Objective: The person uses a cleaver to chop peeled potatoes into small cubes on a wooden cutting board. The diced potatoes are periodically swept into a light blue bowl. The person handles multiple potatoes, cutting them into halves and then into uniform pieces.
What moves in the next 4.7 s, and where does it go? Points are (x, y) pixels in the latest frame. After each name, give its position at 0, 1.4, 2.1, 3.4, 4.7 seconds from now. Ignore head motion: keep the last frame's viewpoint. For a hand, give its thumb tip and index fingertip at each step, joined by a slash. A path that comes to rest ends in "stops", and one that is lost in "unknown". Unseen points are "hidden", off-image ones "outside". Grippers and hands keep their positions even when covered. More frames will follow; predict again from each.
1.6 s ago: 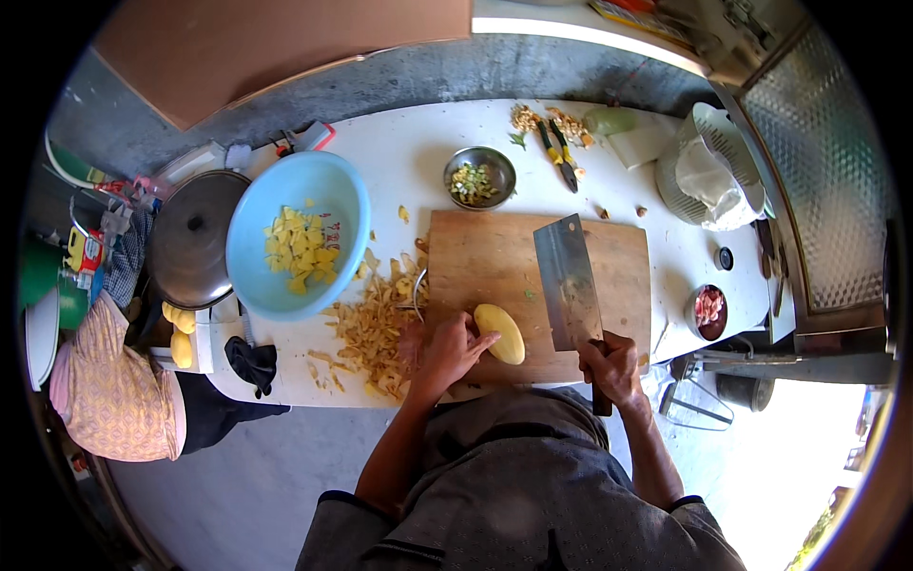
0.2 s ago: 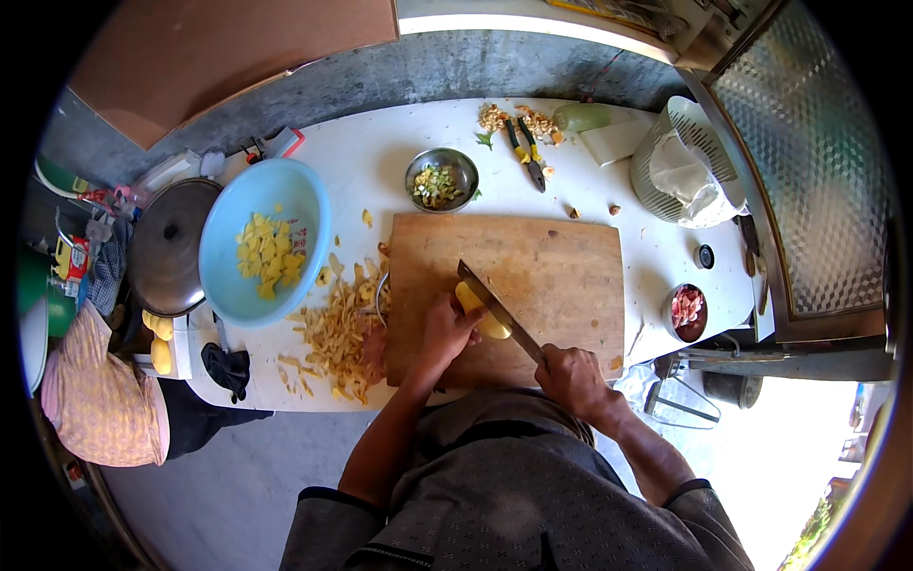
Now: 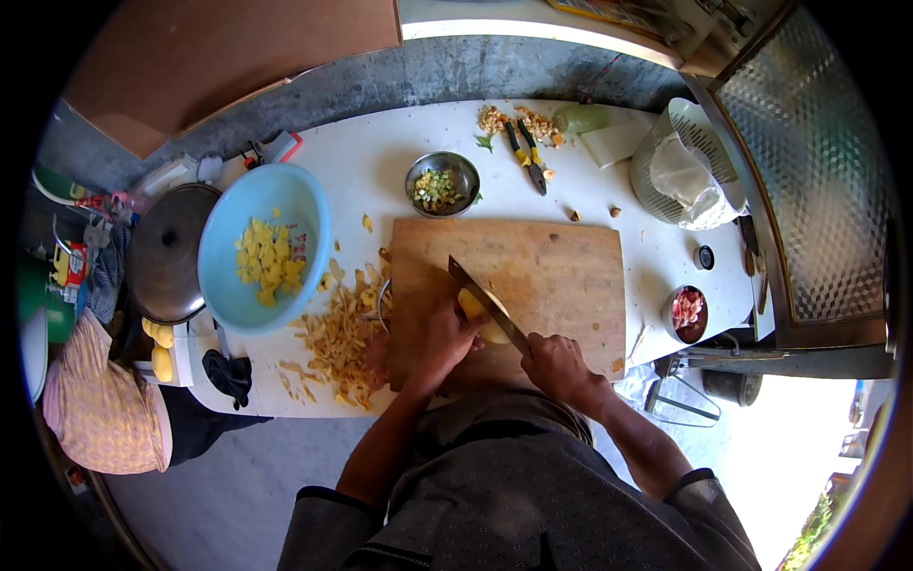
steel cleaver: (486, 304) (512, 327) (521, 326) (568, 314) (512, 340)
peeled potato piece: (479, 314) (472, 316) (423, 279) (437, 289) (437, 289)
peeled potato half: hidden hidden hidden (484, 312) (496, 333)
left hand: (489, 313)/(474, 316) (476, 318)/(462, 307) (426, 299)/(410, 276) (470, 327)/(473, 298) (455, 336)/(454, 326)
right hand: (529, 354)/(535, 353) (547, 374)/(552, 375) (557, 382)/(566, 388) (584, 376)/(585, 385) (570, 355)/(574, 351)

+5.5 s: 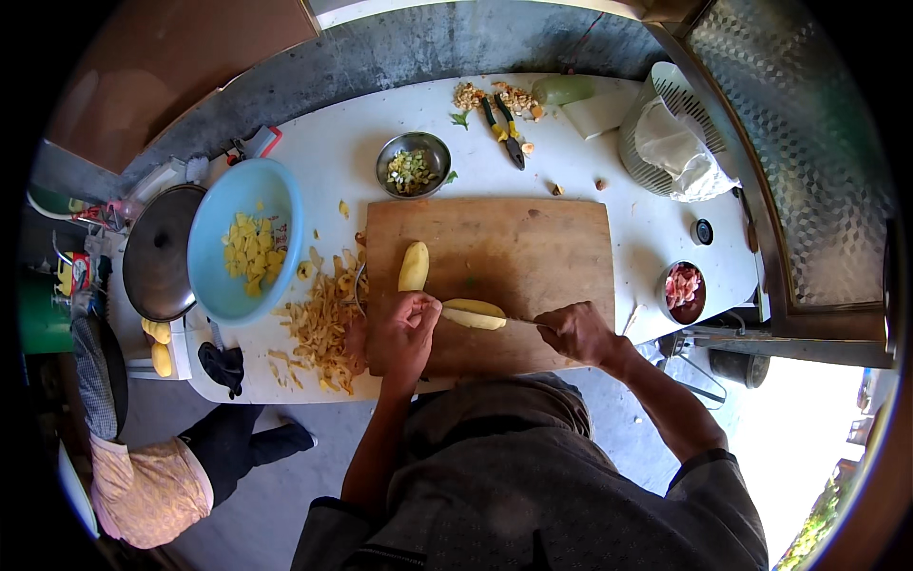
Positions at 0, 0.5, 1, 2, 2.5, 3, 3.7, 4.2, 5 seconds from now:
steel cleaver: (492, 315) (480, 315) (484, 309) (484, 325) (536, 355) (590, 307) (585, 321) (609, 315) (527, 290)
peeled potato piece: (414, 267) (414, 267) (414, 267) (414, 267) (414, 267) (414, 267) (414, 267) (414, 267) (445, 305)
peeled potato half: (474, 314) (473, 312) (478, 311) (481, 311) (476, 320) (473, 322) (464, 320) (538, 268) (527, 274)
left hand: (435, 307)/(434, 303) (440, 328)/(426, 307) (466, 336)/(462, 307) (477, 312)/(474, 303) (455, 306)/(474, 301) (469, 332)/(467, 311) (461, 333)/(453, 308) (533, 282)/(530, 262) (428, 304)/(445, 278)
right hand: (544, 326)/(548, 330) (539, 333)/(544, 335) (541, 333)/(546, 339) (543, 337)/(544, 332) (615, 374)/(611, 362) (603, 367)/(605, 384) (595, 380)/(595, 395) (611, 373)/(612, 395) (564, 352)/(570, 357)

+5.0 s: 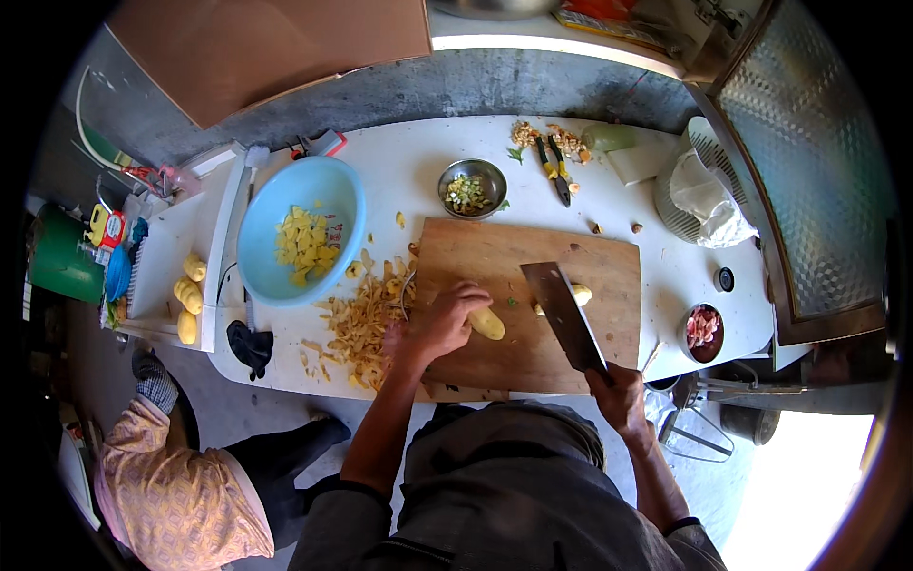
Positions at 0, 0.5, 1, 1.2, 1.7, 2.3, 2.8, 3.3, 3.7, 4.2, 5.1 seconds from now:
steel cleaver: (562, 314) (494, 319) (491, 317) (486, 312) (481, 302) (477, 305) (474, 301) (508, 298) (546, 333) (529, 355) (499, 319)
left hand: (468, 317)/(487, 295) (469, 319)/(458, 324) (477, 315)/(466, 322) (479, 310)/(467, 320) (478, 307)/(465, 319) (474, 311)/(462, 319) (472, 311)/(461, 321) (472, 316)/(459, 314) (479, 328)/(491, 306) (483, 321)/(474, 300) (483, 320)/(488, 308)
right hand: (589, 374)/(594, 381) (541, 363)/(542, 364) (538, 364)/(541, 369) (532, 363)/(536, 368) (521, 350)/(527, 357) (524, 351)/(527, 356) (503, 331)/(495, 318) (540, 344)/(543, 340) (572, 375)/(571, 371) (567, 397)/(571, 385) (538, 364)/(539, 349)

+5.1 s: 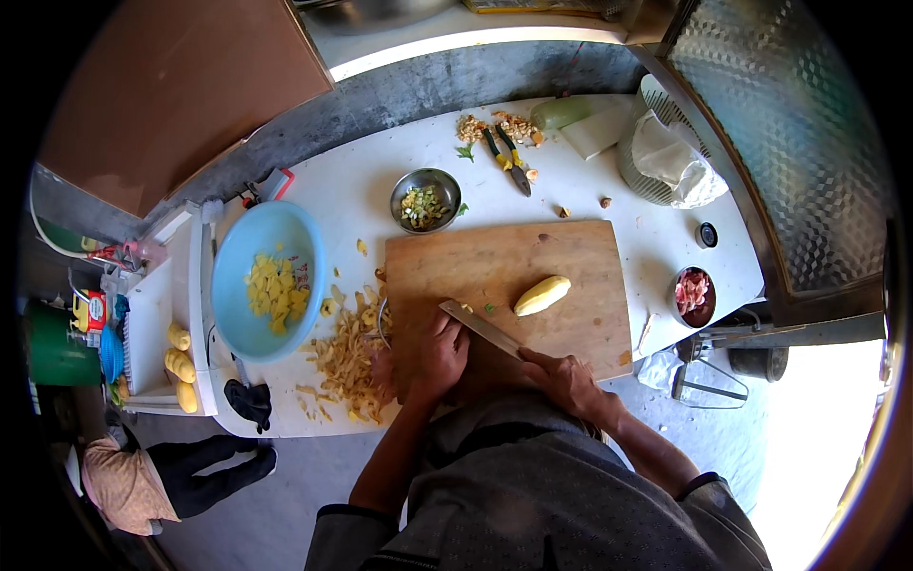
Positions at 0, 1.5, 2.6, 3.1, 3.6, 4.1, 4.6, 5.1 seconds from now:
steel cleaver: (481, 328) (477, 330) (479, 337) (475, 339) (469, 331) (467, 334) (473, 345) (475, 335)
peeled potato piece: (458, 314) (454, 322) (456, 328) stops
left hand: (465, 331)/(468, 318) (463, 333)/(463, 319) (463, 336)/(463, 325) (461, 341)/(461, 329) (460, 341)/(460, 331) stops

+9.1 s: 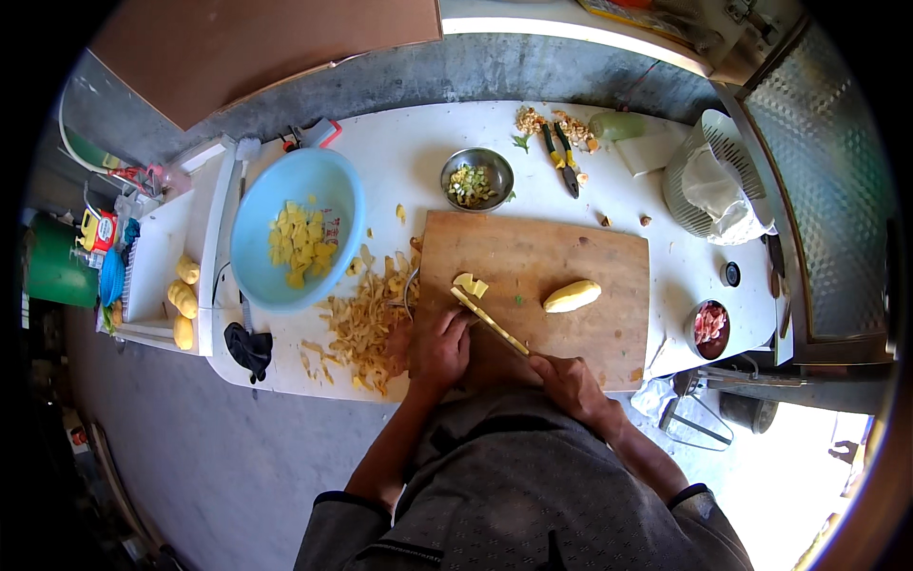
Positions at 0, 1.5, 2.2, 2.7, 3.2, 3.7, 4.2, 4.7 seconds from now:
right hand: (535, 358)/(531, 358) (538, 362)/(536, 365) (536, 361)/(534, 363) (528, 363)/(528, 361) (538, 372)/(539, 376) (536, 367)/(534, 368) (530, 365)/(531, 367) (539, 372)/(540, 378)

